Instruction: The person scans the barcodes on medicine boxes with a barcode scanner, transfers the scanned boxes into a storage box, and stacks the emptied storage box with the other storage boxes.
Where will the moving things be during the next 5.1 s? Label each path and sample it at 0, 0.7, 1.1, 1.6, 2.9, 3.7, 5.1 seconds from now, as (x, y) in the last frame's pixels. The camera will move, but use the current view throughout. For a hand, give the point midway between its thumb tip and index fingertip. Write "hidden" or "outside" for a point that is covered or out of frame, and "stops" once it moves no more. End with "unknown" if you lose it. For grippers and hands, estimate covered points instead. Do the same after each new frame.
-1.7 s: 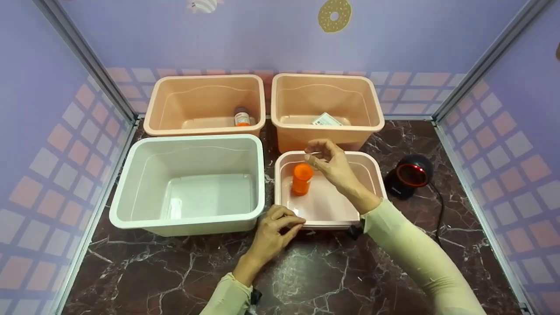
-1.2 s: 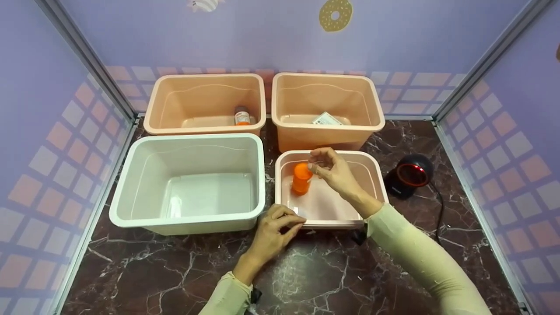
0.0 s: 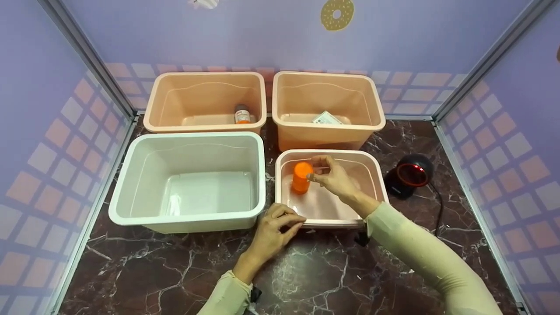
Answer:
orange medicine bottle: (301, 178) (301, 178) (301, 177) (301, 178) (305, 181) (316, 176) (363, 168)
right hand: (306, 165) (304, 166) (302, 169) (303, 169) (307, 170) (318, 166) (370, 157)

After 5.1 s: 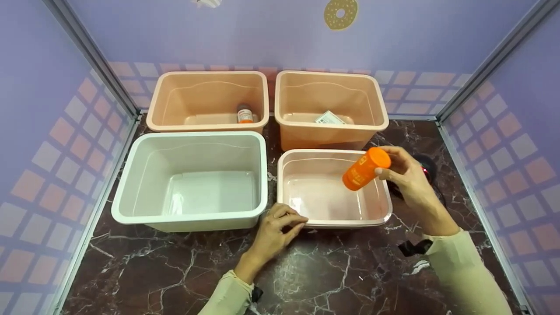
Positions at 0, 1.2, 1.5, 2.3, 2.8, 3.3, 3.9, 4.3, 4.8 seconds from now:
orange medicine bottle: (366, 169) (410, 173) (415, 176) (410, 192) (408, 195) (410, 194) (416, 186) (419, 180) (411, 172)
right hand: (373, 157) (421, 161) (425, 166) (416, 182) (414, 186) (415, 185) (425, 176) (428, 169) (419, 159)

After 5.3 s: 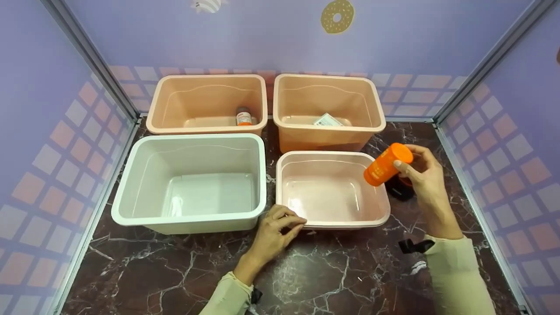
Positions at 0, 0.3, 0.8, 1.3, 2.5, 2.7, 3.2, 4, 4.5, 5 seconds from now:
orange medicine bottle: (387, 164) (377, 159) (361, 148) (344, 140) (305, 118) (298, 114) (284, 109) (267, 102) (258, 106) (253, 110)
right hand: (395, 152) (385, 146) (368, 134) (352, 126) (310, 104) (303, 100) (290, 95) (274, 88) (261, 95) (253, 102)

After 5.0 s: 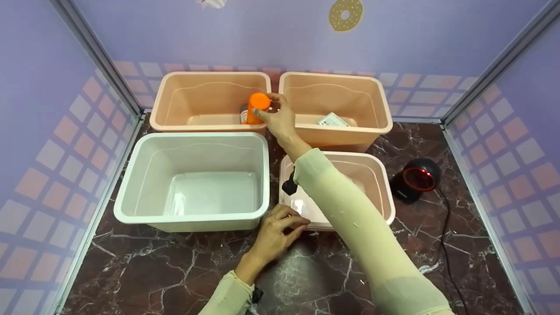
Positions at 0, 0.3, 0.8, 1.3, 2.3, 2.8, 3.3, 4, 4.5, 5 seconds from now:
orange medicine bottle: (257, 108) (255, 109) (254, 112) (250, 112) (242, 110) (230, 113) hidden hidden hidden hidden
right hand: (258, 100) (254, 102) (254, 104) (251, 104) (249, 105) (242, 108) (245, 108) (257, 112) (268, 116) (278, 121)

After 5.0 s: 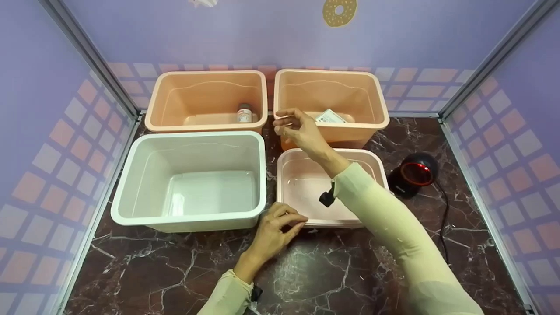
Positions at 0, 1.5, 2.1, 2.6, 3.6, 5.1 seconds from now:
right hand: (273, 119) (317, 142) (339, 149) (355, 151) (382, 162) (380, 159)

